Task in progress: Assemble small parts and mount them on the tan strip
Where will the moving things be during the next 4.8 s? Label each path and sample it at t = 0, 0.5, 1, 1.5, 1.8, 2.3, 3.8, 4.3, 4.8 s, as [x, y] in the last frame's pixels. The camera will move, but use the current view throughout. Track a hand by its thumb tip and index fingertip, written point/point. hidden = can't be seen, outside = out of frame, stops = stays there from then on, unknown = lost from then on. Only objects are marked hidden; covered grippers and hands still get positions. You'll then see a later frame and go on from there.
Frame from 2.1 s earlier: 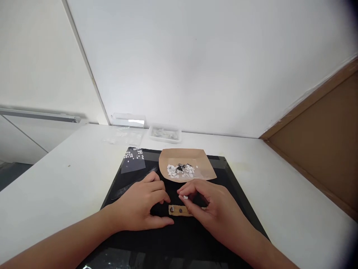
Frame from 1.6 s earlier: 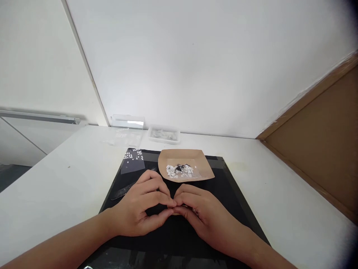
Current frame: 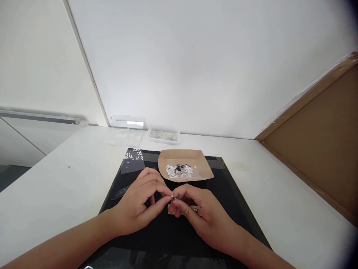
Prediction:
small metal clip with white tip: [173, 198] [175, 200] [174, 206] [173, 207] [173, 207] [173, 208] [174, 205] stops
right hand: [175, 201]/[171, 207] [174, 202]/[177, 213] [171, 212]/[179, 214] [170, 216]/[178, 215] [170, 214]/[178, 215] [172, 212]/[181, 217] [172, 211]/[179, 213] [173, 207]/[177, 207] [174, 208]/[176, 210]

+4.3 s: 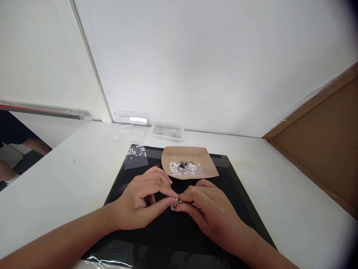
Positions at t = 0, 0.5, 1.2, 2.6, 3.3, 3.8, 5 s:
right hand: [177, 204]/[181, 204] [177, 205]/[180, 206] [178, 205]/[179, 205] [178, 205]/[181, 206] [178, 206]/[181, 205] [180, 202]/[180, 203] [184, 200]/[184, 210]

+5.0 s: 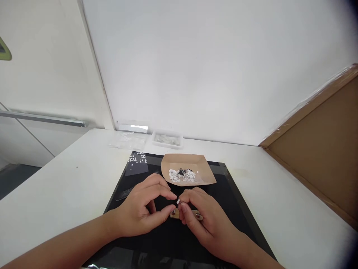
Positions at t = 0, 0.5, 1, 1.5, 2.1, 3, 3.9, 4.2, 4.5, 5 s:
small metal clip with white tip: [179, 202] [179, 206] [176, 207] [176, 208] [176, 207] [174, 210] [173, 212] [174, 214] stops
left hand: [170, 210]/[177, 199] [168, 208]/[179, 204] [166, 210]/[177, 207] [167, 206]/[178, 208] [166, 206]/[177, 207] [169, 208]/[175, 211] [166, 212]/[171, 216] [166, 218]/[171, 217] [166, 219]/[174, 215] [171, 223]/[175, 217]
right hand: [182, 205]/[183, 215] [180, 207]/[179, 220] [176, 210]/[179, 227] [177, 209]/[177, 225] [176, 208]/[178, 224] [174, 209]/[176, 228] [175, 209]/[175, 231] [176, 210]/[176, 231] [176, 209]/[178, 231] [177, 210]/[181, 231]

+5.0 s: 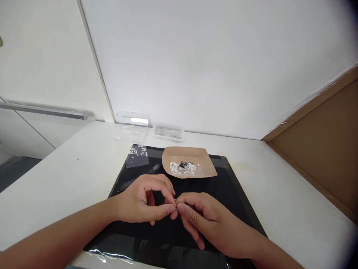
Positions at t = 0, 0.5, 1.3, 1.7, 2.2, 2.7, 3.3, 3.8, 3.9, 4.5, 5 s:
small metal clip with white tip: [176, 207] [176, 207] [177, 208] [177, 202] [176, 202] [176, 202] [176, 202] [176, 201] stops
left hand: [171, 214]/[175, 208] [173, 211]/[177, 209] [172, 214]/[176, 209] [171, 206]/[178, 204] [171, 204]/[177, 203] [169, 206]/[175, 205] [169, 205]/[175, 204] [171, 202]/[175, 201] [171, 201]/[176, 199] [170, 200]/[176, 199] [174, 197]/[178, 200]
right hand: [177, 202]/[181, 222] [177, 204]/[176, 222] [178, 202]/[184, 223] [178, 198]/[177, 213] [178, 198]/[177, 213] [179, 198]/[184, 218] [180, 198]/[188, 219] [180, 197]/[185, 215] [180, 197]/[185, 215] [181, 198]/[180, 210] [183, 198]/[177, 206]

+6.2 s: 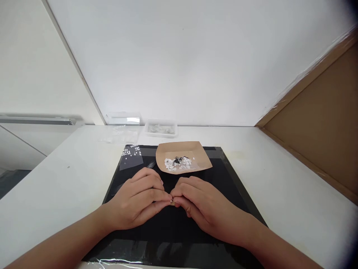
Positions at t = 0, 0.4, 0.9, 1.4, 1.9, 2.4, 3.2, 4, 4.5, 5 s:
small metal clip with white tip: [172, 200] [181, 181] [197, 176] [194, 183] [193, 183] [195, 183] [195, 183] hidden hidden hidden
left hand: [166, 201]/[172, 198] [165, 197]/[172, 190] [154, 190]/[176, 181] [157, 197]/[177, 183] [158, 200]/[174, 191] [159, 200]/[176, 193] [160, 202]/[176, 195] [165, 207]/[178, 198] [165, 206]/[174, 200] [172, 204]/[172, 188]
right hand: [176, 199]/[174, 204] [184, 182]/[181, 181] [198, 179]/[195, 176] [198, 183]/[198, 184] [198, 182]/[197, 184] [199, 182]/[197, 184] [204, 187]/[197, 178] [197, 199]/[189, 194] stops

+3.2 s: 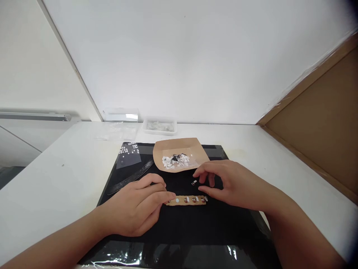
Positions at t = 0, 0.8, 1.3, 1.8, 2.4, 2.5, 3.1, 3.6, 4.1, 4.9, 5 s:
small metal clip with white tip: [195, 199] [195, 199] [195, 199] [196, 198] [196, 186] [194, 184] [176, 201] [175, 206] [175, 211] [173, 208] [172, 208]
left hand: [157, 203]/[174, 196] [163, 208]/[176, 199] [162, 206]/[172, 201] [170, 205]/[171, 188] [168, 206]/[170, 188] [169, 208]/[169, 191] [173, 218]/[174, 202] [175, 221]/[178, 212] [175, 232]/[177, 216] [172, 215]/[177, 208] [171, 210]/[176, 208]
right hand: [203, 187]/[196, 178] [196, 200]/[187, 194] [196, 199]/[189, 195] [196, 199]/[190, 195] [197, 187]/[192, 180] [194, 186]/[190, 176] [176, 209]/[180, 195] [174, 213]/[178, 200] [175, 217]/[181, 206] [176, 214]/[178, 205] [175, 214]/[177, 204]

